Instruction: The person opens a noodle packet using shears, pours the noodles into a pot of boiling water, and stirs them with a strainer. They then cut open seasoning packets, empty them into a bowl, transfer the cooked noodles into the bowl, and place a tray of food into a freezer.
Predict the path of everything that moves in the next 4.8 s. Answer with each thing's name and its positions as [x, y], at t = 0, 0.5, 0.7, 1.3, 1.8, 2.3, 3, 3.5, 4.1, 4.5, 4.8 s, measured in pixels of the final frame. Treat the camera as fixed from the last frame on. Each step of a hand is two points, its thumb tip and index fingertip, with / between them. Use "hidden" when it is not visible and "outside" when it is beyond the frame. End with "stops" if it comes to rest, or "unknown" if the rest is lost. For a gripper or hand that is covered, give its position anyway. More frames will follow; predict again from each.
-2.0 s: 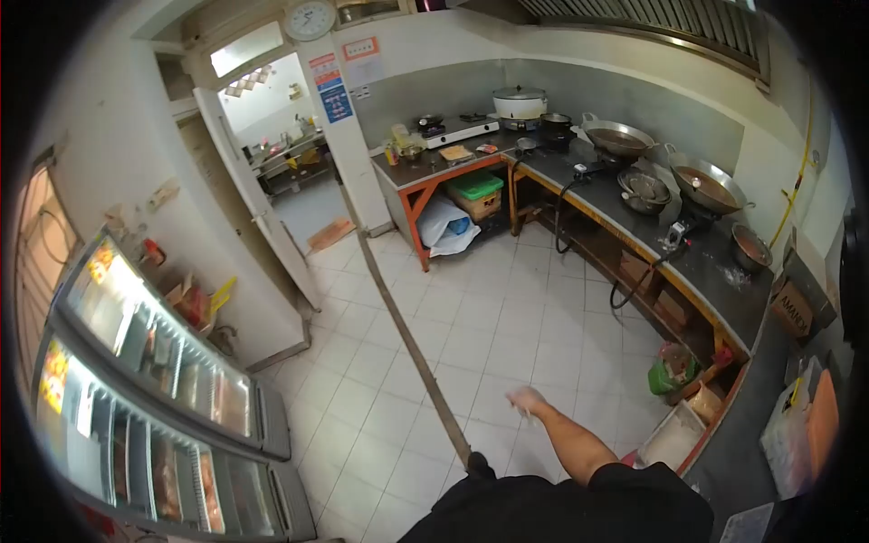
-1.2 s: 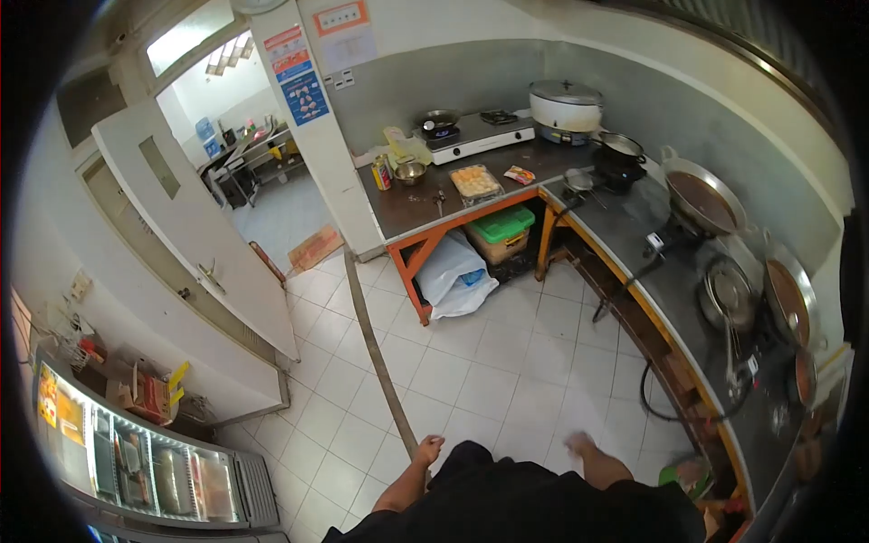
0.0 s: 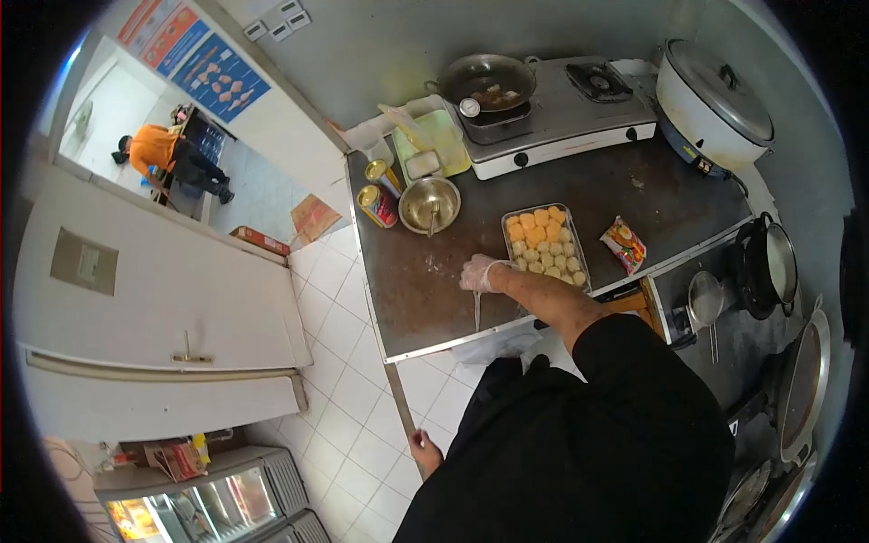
black-handled kitchen shears: [478, 301] [476, 288] [574, 298] [677, 354] [666, 340] [638, 305] [621, 288] [615, 278] [637, 240] [653, 244] [653, 244]
colorful instant noodle packet: [625, 244] [625, 244] [625, 244] [623, 237] [644, 227] [623, 247] [619, 255] [613, 252] [615, 242] [617, 247] [647, 232]
left hand: [422, 430]/[421, 431] [388, 301]/[387, 299] [487, 231]/[487, 224] [639, 264]/[639, 265] [636, 221]/[633, 219] [614, 261]/[607, 252] [605, 271]/[590, 265] [601, 267]/[589, 259] [593, 255]/[591, 248] [610, 252]/[607, 249] [657, 238]/[655, 223]
right hand: [474, 284]/[474, 285] [503, 291]/[498, 281] [574, 311]/[577, 293] [672, 359]/[681, 348] [665, 349]/[672, 347] [636, 299]/[639, 316] [626, 286]/[626, 302] [614, 274]/[618, 283] [641, 253]/[643, 254] [632, 236]/[637, 243] [649, 217]/[635, 225]

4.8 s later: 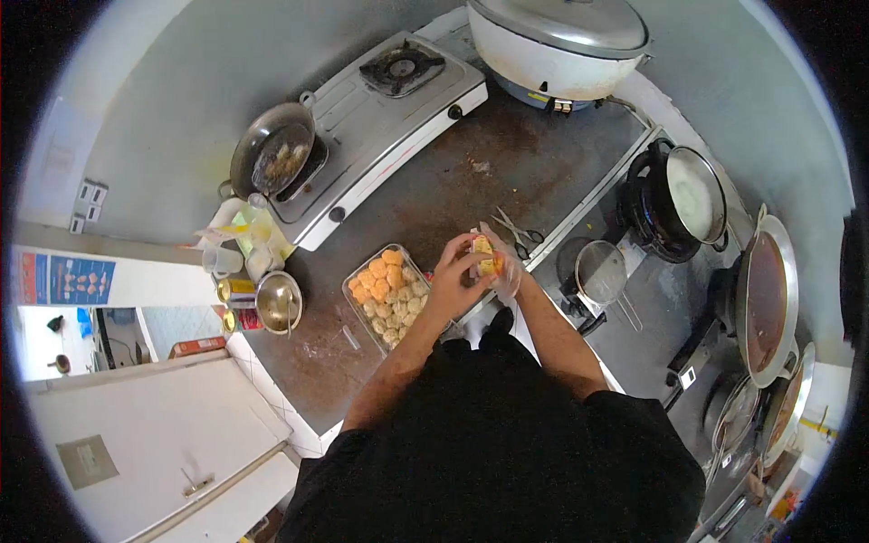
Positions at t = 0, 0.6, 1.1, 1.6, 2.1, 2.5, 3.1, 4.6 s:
colorful instant noodle packet: [483, 255] [425, 260] [412, 273] [439, 270] [414, 256] [460, 265] [727, 194] [329, 325]
silver seasoning sachets: hidden hidden hidden hidden [480, 241] [477, 251] [474, 263] [440, 268]
left hand: [487, 274]/[481, 254] [387, 247]/[427, 243] [392, 259]/[427, 257] [424, 251]/[446, 255] [387, 247]/[413, 240] [446, 239]/[483, 246] [499, 253]/[505, 254] [320, 342]/[318, 340]
right hand: [485, 228]/[472, 244] [454, 286]/[447, 279] [449, 297]/[447, 287] [466, 305]/[464, 296] [495, 254]/[495, 246] [498, 257]/[487, 261] [751, 196]/[753, 202] [421, 274]/[428, 266]

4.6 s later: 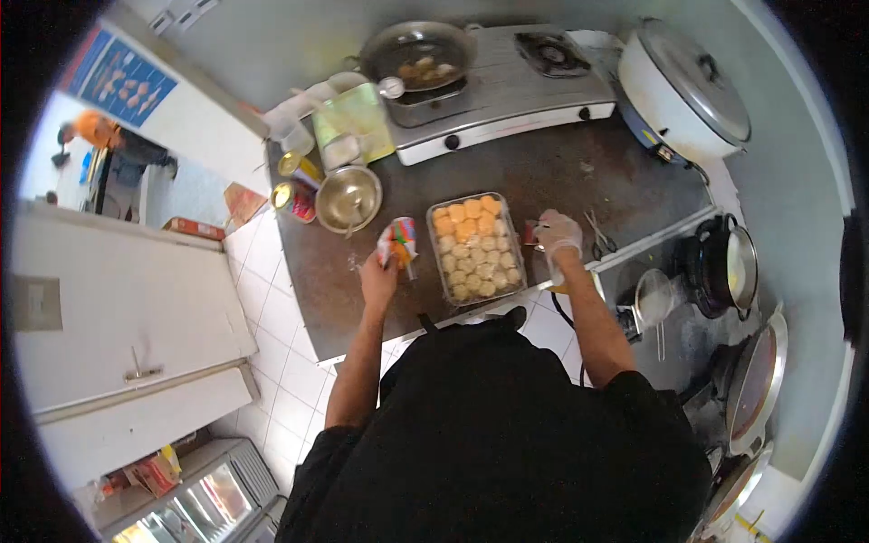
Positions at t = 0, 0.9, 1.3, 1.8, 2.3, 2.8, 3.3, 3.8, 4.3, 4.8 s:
colorful instant noodle packet: [398, 243] [372, 291] [376, 298] [380, 300] [371, 282] stops
small clear plastic strip: [409, 270] [405, 273] [380, 259] hidden hidden hidden hidden hidden hidden hidden
left hand: [397, 252]/[390, 251] [354, 299]/[352, 296] [358, 307]/[352, 302] [374, 307]/[368, 292] [363, 285]/[339, 271] [384, 275]/[360, 265] [447, 253]/[429, 237] [503, 261]/[491, 239] [480, 319]/[467, 301] [576, 368]/[572, 354]
right hand: [530, 228]/[535, 224] [408, 268]/[409, 265] [386, 262]/[387, 260] [368, 295]/[369, 291] [434, 241]/[436, 235] [661, 308]/[662, 310] [650, 352]/[656, 354] [655, 343]/[661, 341] [690, 399]/[695, 393] [670, 520]/[667, 522]

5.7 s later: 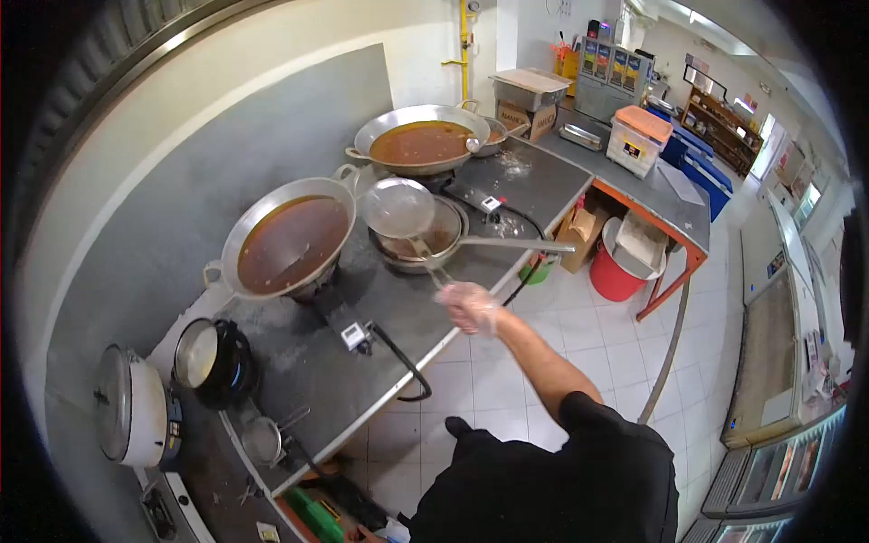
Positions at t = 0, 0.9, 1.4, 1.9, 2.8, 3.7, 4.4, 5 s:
long-handled wire mesh strainer: [398, 208] hidden outside outside outside hidden outside outside
left hand: [358, 527]/[348, 529] outside outside outside outside stops
right hand: [437, 297]/[447, 302] outside outside outside outside outside outside outside

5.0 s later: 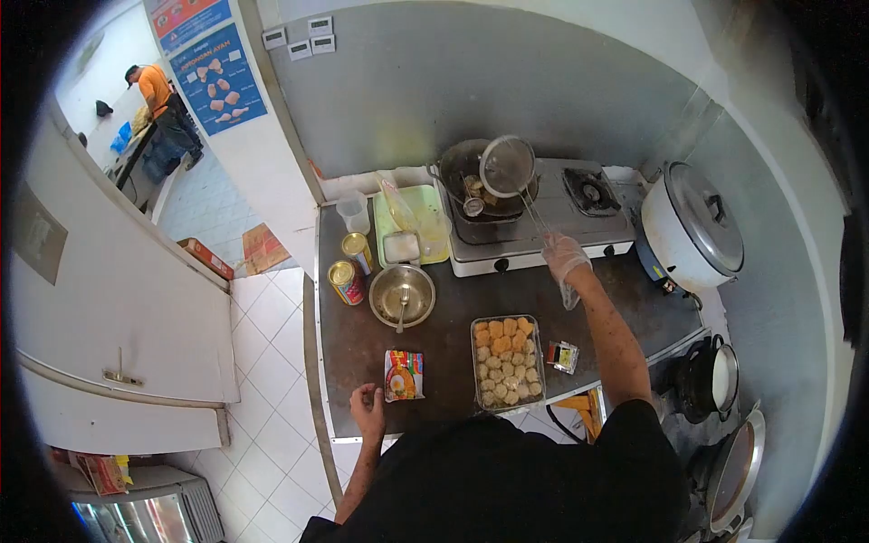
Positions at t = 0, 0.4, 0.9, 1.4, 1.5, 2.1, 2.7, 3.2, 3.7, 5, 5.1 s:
long-handled wire mesh strainer: [506, 166] [497, 171] [495, 170] [508, 150] [504, 159] [511, 143] stops
left hand: [378, 392]/[371, 388] [379, 387]/[372, 382] [379, 384]/[373, 379] [376, 381]/[368, 376] [365, 371]/[356, 366] [327, 129]/[303, 108] [335, 77]/[313, 52] [342, 72]/[315, 51] stops
right hand: [547, 255]/[547, 244] [539, 255]/[541, 245] [545, 253]/[548, 245] [553, 222]/[554, 217] [558, 221]/[559, 220] [569, 240]/[569, 226] [561, 236]/[563, 221] [563, 237]/[565, 223] [563, 244]/[563, 228] stops

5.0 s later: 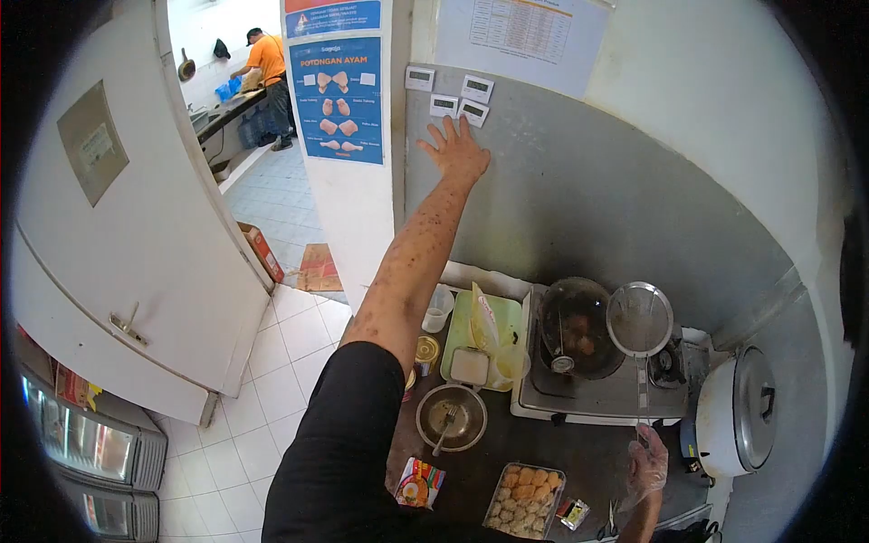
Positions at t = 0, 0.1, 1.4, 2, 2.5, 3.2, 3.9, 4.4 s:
long-handled wire mesh strainer: [638, 319] [638, 319] [639, 321] [644, 326] [613, 342] [604, 352] [607, 350] [612, 352]
left hand: [484, 154]/[460, 117] [484, 154]/[459, 117] [487, 140]/[448, 115] [485, 123]/[431, 97] [383, 402]/[356, 368] [380, 509]/[362, 486] [396, 519]/[382, 498] [399, 517]/[389, 498]
right hand: [634, 446]/[642, 430] [634, 446]/[641, 432] [633, 452]/[642, 435] [637, 441]/[650, 423] [604, 429]/[612, 416] [604, 444]/[606, 436] [602, 437]/[606, 430] [626, 427]/[630, 421]

